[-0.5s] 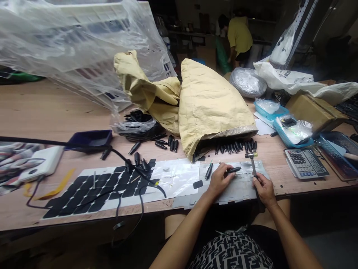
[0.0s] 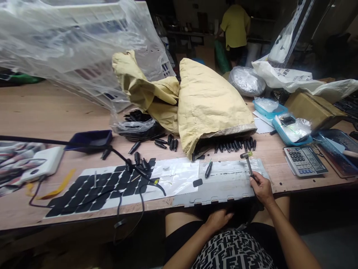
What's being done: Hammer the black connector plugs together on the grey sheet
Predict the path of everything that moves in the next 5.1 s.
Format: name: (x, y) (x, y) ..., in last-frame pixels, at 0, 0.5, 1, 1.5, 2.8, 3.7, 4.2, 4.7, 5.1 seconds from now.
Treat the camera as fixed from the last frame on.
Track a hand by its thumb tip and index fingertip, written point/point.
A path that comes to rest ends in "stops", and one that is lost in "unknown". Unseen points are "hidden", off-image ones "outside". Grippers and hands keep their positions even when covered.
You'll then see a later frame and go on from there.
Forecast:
black connector plug: (209, 170) (209, 170) (228, 167) (233, 165) (239, 175) hidden hidden hidden hidden
black connector plug: (216, 148) (216, 148) (216, 148) (216, 148) (216, 148) (216, 148) (216, 148) (226, 160) (232, 166)
left hand: (232, 215)/(233, 209) (220, 183)/(219, 184) (227, 169)/(226, 167) (232, 167)/(231, 165) (237, 181)/(236, 179) (237, 228)/(239, 221) (220, 146)/(217, 146) (227, 161)/(226, 159) (233, 169)/(232, 165)

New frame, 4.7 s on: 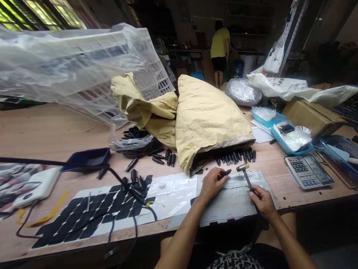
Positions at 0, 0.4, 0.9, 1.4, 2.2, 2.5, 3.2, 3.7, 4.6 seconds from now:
small hammer with yellow tip: (247, 177) (246, 177) (246, 181) (239, 185) (246, 178) (245, 178) (248, 177) (245, 179) (242, 183)
black connector plug: (225, 173) (231, 180) (230, 180) (227, 178) hidden hidden hidden hidden hidden
black connector plug: (219, 161) (219, 161) (219, 161) (219, 161) (219, 161) (219, 161) (217, 163) (231, 180) (230, 180)
left hand: (225, 175)/(225, 173) (232, 182)/(231, 178) (231, 182)/(231, 178) (232, 181)/(231, 178) (239, 231)/(236, 226) (243, 246)/(240, 239) (217, 166)/(216, 166) (229, 182)/(229, 179) (231, 182)/(230, 179)

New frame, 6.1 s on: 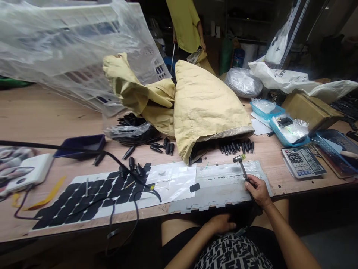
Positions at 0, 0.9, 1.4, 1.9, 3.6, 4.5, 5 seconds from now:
black connector plug: (222, 149) (197, 161) (228, 169) (228, 169) hidden hidden hidden
black connector plug: hidden (222, 149) (222, 149) (222, 149) (222, 149) (222, 149) (229, 172)

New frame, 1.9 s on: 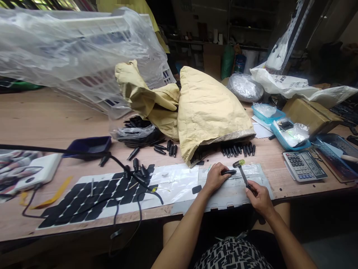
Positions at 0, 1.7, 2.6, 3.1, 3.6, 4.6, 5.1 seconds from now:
black connector plug: (224, 152) (224, 152) (223, 152) (231, 174) (230, 173) (233, 180) hidden
left hand: (229, 174)/(229, 172) (233, 226)/(233, 226) (224, 154)/(221, 154) (232, 177)/(231, 175) (231, 175)/(230, 173) (233, 183)/(234, 184) unknown

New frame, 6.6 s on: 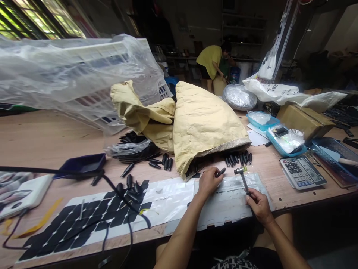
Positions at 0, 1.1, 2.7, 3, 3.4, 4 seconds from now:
black connector plug: (220, 173) (226, 181) hidden hidden hidden hidden
black connector plug: (228, 162) (228, 162) (228, 162) (228, 162) (229, 162) (229, 183)
left hand: (221, 175)/(220, 175) (226, 184)/(226, 181) (236, 235)/(235, 230) (245, 229)/(247, 229) (228, 160)/(226, 162) (226, 186)/(227, 182)

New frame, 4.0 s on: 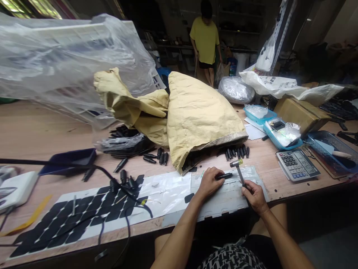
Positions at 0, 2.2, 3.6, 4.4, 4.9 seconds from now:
black connector plug: (228, 155) (228, 155) (224, 176) (224, 176) (238, 225)
left hand: (223, 179)/(224, 175) (236, 241)/(235, 238) (224, 178)/(224, 175) (224, 178)/(225, 175) (237, 225)/(238, 220)

